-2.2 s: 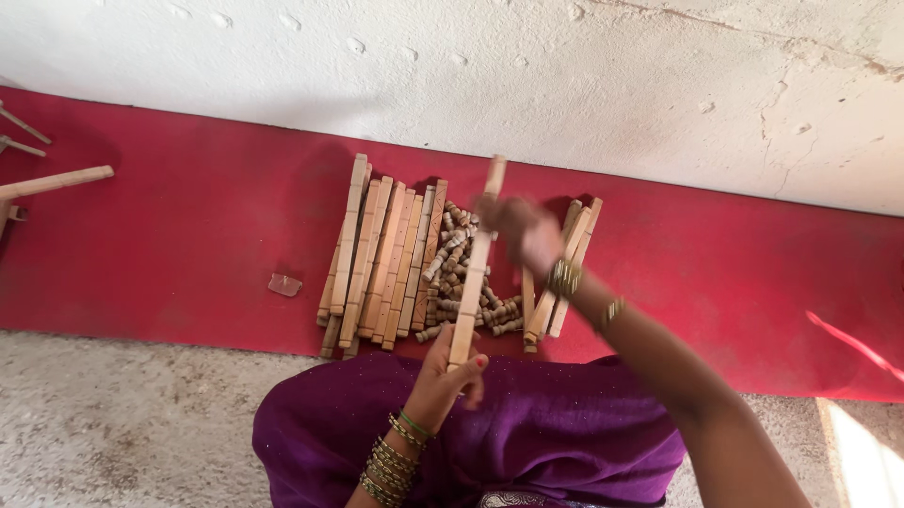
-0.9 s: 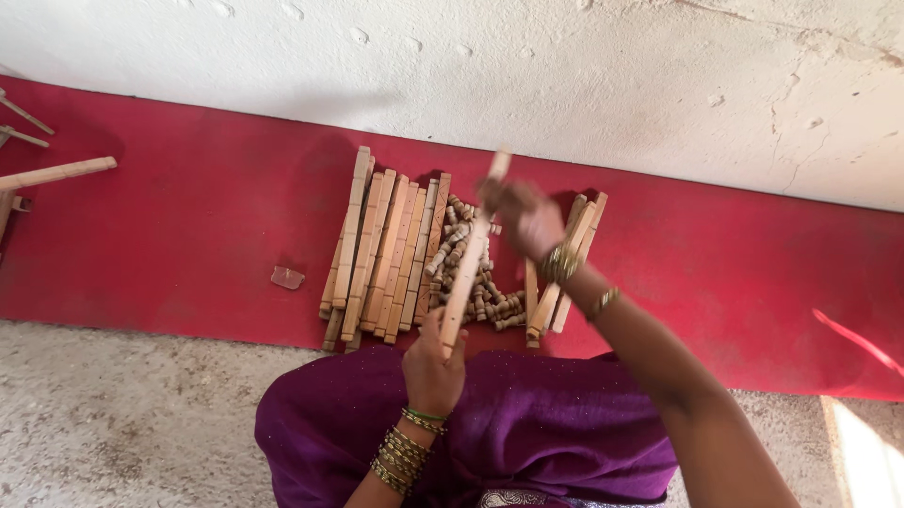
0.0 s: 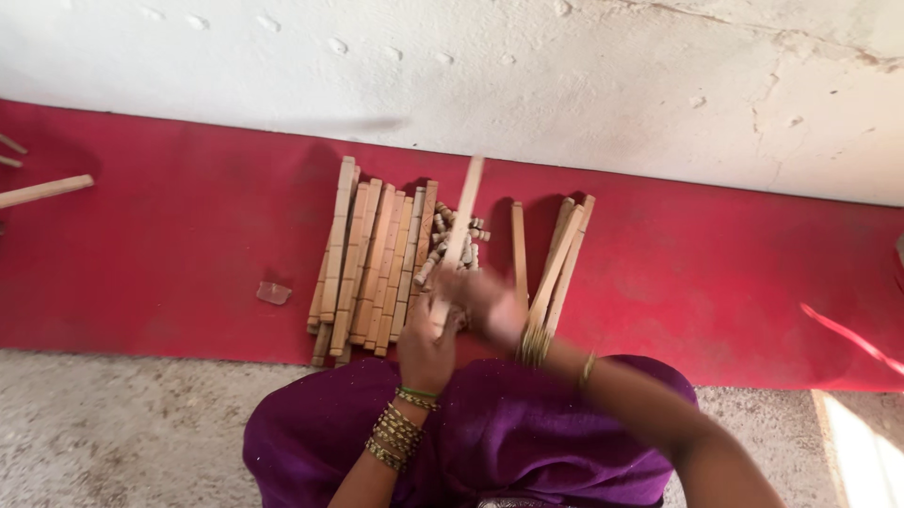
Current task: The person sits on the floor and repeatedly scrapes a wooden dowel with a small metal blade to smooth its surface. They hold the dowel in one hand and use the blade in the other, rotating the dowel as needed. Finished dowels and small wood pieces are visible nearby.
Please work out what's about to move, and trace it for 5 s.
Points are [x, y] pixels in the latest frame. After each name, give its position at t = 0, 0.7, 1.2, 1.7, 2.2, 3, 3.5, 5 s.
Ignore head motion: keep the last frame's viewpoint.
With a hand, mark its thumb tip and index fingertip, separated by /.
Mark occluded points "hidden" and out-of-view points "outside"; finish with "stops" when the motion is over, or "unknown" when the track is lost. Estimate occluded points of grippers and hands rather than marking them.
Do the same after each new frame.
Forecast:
pale notched wooden stick: [458, 243] [478, 236] [492, 262] [487, 246] [512, 276] [457, 255] [470, 231] [445, 219]
small flat scraper (sandpaper-like piece): [446, 284] [445, 302] [534, 174] [520, 162] [540, 199] [458, 273] [484, 181] [451, 281]
left hand: [457, 311]/[442, 296] [457, 309]/[444, 285] [460, 332]/[449, 300] [473, 338]/[460, 310] [487, 355]/[483, 353] [454, 331]/[458, 317] [462, 310]/[464, 297] [460, 308]/[461, 294]
right hand: [460, 271]/[448, 265] [465, 290]/[447, 272] [540, 190]/[542, 170] [528, 178]/[528, 160] [537, 208]/[534, 209] [480, 283]/[462, 266] [493, 192]/[482, 185] [466, 275]/[455, 271]

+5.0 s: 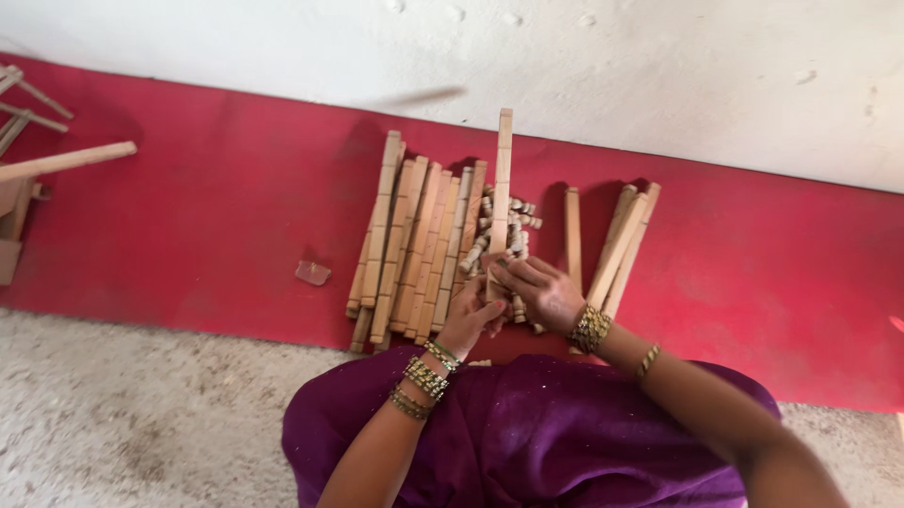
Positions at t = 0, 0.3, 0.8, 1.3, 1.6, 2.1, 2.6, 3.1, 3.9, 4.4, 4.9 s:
pale notched wooden stick: [501, 202] [548, 224] [615, 257] [579, 251] stops
tan notched wooden stick: [393, 250] [393, 250] [393, 250] [388, 245] [389, 239] [543, 219] [520, 189] [547, 175] [533, 191] [510, 184] [520, 193]
small flat scraper (sandpaper-like piece): [496, 270] [741, 188] [736, 187] [709, 189] [702, 191] [490, 275] [496, 253] [536, 173] [511, 220] [493, 264] [514, 202]
left hand: [503, 299]/[503, 284] [517, 314]/[520, 299] [581, 301]/[561, 322] [383, 289]/[356, 272] [386, 286]/[359, 280] [476, 256]/[502, 258] [480, 236]/[504, 247] [498, 231]/[523, 227] [493, 246]/[518, 260] [490, 256]/[506, 243] [484, 262]/[506, 244]
right hand: [511, 264]/[500, 259] [730, 208]/[721, 208] [731, 203]/[731, 195] [709, 205]/[708, 196] [698, 206]/[698, 198] [514, 281]/[504, 272] [517, 236]/[501, 237] [546, 171]/[538, 171] [543, 205]/[529, 198] [519, 238]/[508, 230] [522, 192]/[516, 192]

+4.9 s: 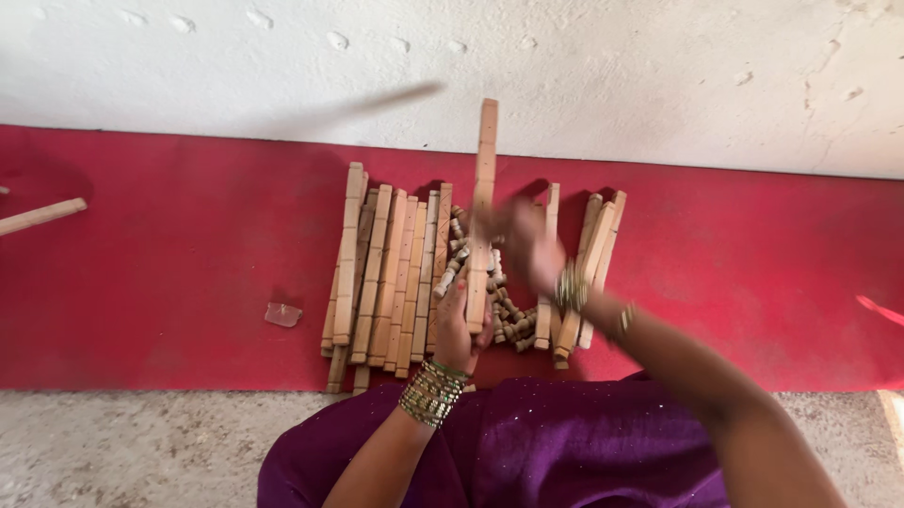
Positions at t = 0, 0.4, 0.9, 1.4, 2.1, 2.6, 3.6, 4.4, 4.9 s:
tan notched wooden stick: [482, 216] [509, 227] [489, 218] [486, 218] [509, 203] [490, 196] [485, 228] [480, 224] [487, 229]
small flat scraper (sandpaper-like piece): [482, 222] [529, 114] [489, 196] [478, 278] [509, 189] [482, 240] [484, 221] [466, 301] [480, 255]
left hand: [459, 285]/[480, 263] [473, 286]/[502, 277] [460, 282]/[488, 286] [456, 278]/[484, 281] [466, 269]/[499, 267] [466, 245]/[488, 255] [454, 287]/[483, 293] [447, 289]/[477, 299] [495, 314]/[492, 286]
right hand: [488, 212]/[483, 212] [534, 121]/[528, 120] [500, 192]/[499, 192] [495, 248]/[492, 244] [529, 189]/[508, 187] [504, 231]/[486, 227] [503, 217]/[486, 212] [482, 288]/[471, 286] [512, 258]/[504, 258]

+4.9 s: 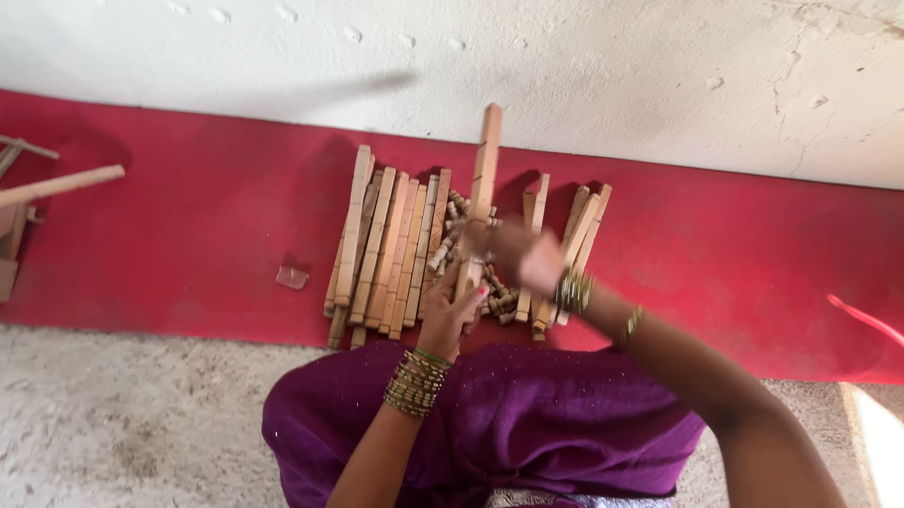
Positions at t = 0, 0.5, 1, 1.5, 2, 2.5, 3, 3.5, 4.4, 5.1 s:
tan notched wooden stick: [479, 212] [492, 199] [496, 225] [498, 222] [473, 206] [483, 203] [457, 213] [500, 225] [469, 213] [489, 179]
small flat scraper (sandpaper-like piece): [473, 237] [494, 179] [535, 126] [515, 167] [457, 255] [477, 221] [507, 214] [516, 172] [452, 284] [466, 257]
left hand: [481, 287]/[482, 264] [467, 290]/[453, 244] [476, 301]/[462, 261] [481, 307]/[465, 265] [472, 283]/[464, 254] [487, 276]/[460, 245] [480, 282]/[480, 267] [493, 308]/[497, 279] [481, 293]/[468, 267] [478, 260]/[462, 231]
right hand: [502, 241]/[496, 240] [504, 204]/[486, 192] [542, 134]/[519, 123] [533, 177]/[511, 169] [480, 238]/[465, 243] [499, 220]/[486, 222] [515, 220]/[504, 217] [525, 174]/[506, 165] [468, 277]/[459, 272] [499, 248]/[474, 243]

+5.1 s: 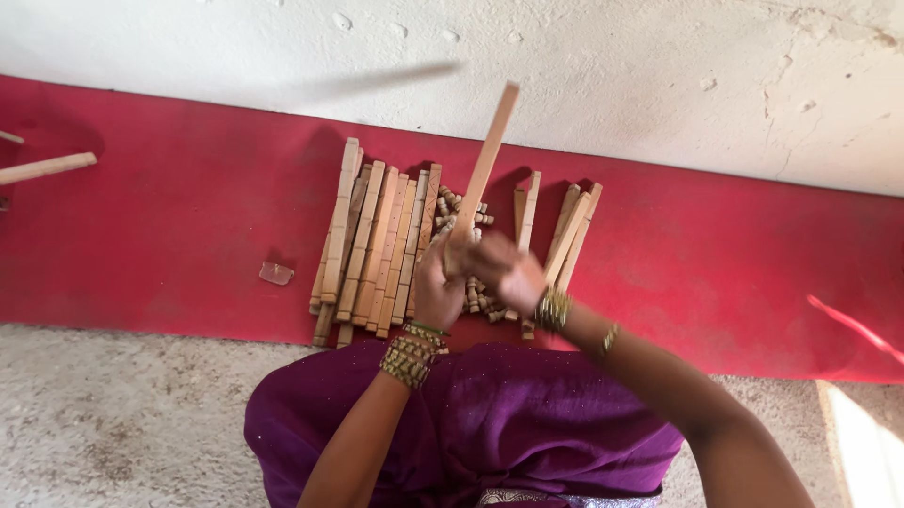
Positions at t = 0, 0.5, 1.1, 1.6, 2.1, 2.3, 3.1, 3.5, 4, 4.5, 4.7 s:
tan notched wooden stick: [480, 175] [466, 165] [474, 172] [494, 186] [494, 209] [482, 217] [468, 198] [485, 201] [485, 210] [480, 220] [491, 239]
small flat scraper (sandpaper-like piece): [456, 254] [443, 228] [465, 200] [530, 122] [529, 132] [489, 193] [451, 257] [504, 142] [492, 157] [472, 250] [518, 145]
left hand: [468, 258]/[453, 227] [438, 233]/[454, 221] [443, 245]/[449, 218] [439, 263]/[452, 238] [442, 283]/[454, 258] [442, 277]/[454, 259] [432, 259]/[448, 252] [438, 258]/[463, 260] [460, 278]/[484, 283] [451, 272]/[474, 279] [447, 292]/[489, 295]
right hand: [489, 245]/[464, 240] [473, 221]/[447, 220] [496, 204]/[485, 196] [546, 145]/[527, 127] [549, 153]/[518, 131] [511, 213]/[512, 209] [476, 251]/[457, 243] [507, 157]/[492, 143] [494, 161]/[488, 163] [477, 250]/[474, 245] [526, 152]/[516, 149]

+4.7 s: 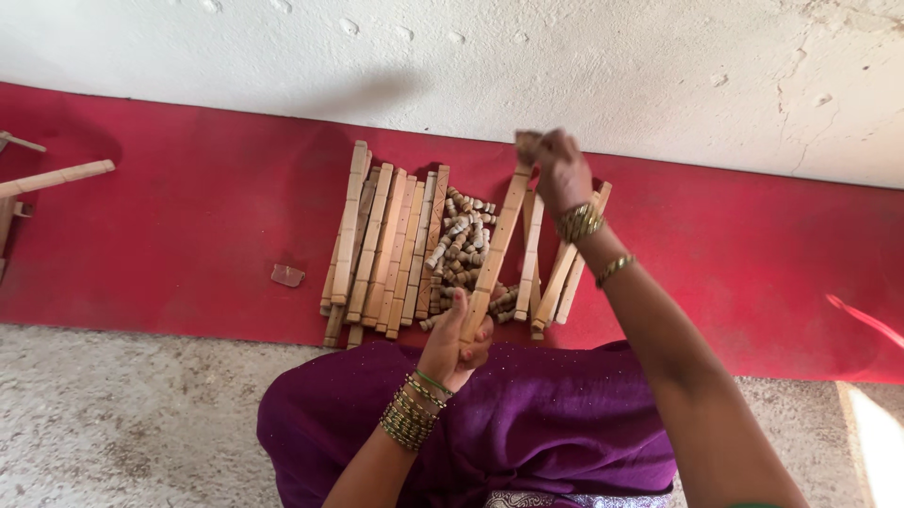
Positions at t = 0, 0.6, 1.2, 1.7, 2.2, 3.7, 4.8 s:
tan notched wooden stick: [499, 240] [496, 228] [499, 223] [488, 207] [487, 212] [480, 223] [499, 215]
small flat scraper (sandpaper-like piece): [525, 145] [513, 154] [502, 195] [481, 294] [488, 229] [471, 275] [511, 178]
left hand: [455, 292]/[498, 295] [462, 283]/[502, 306] [442, 267]/[495, 303] [443, 265]/[498, 282] [453, 262]/[509, 273] [458, 263]/[491, 277] [476, 285]/[490, 270]
right hand: [534, 152]/[523, 149] [515, 164]/[509, 163] [508, 201]/[500, 190] [491, 306]/[478, 292] [493, 218]/[487, 217] [485, 264]/[477, 260] [517, 180]/[512, 181]

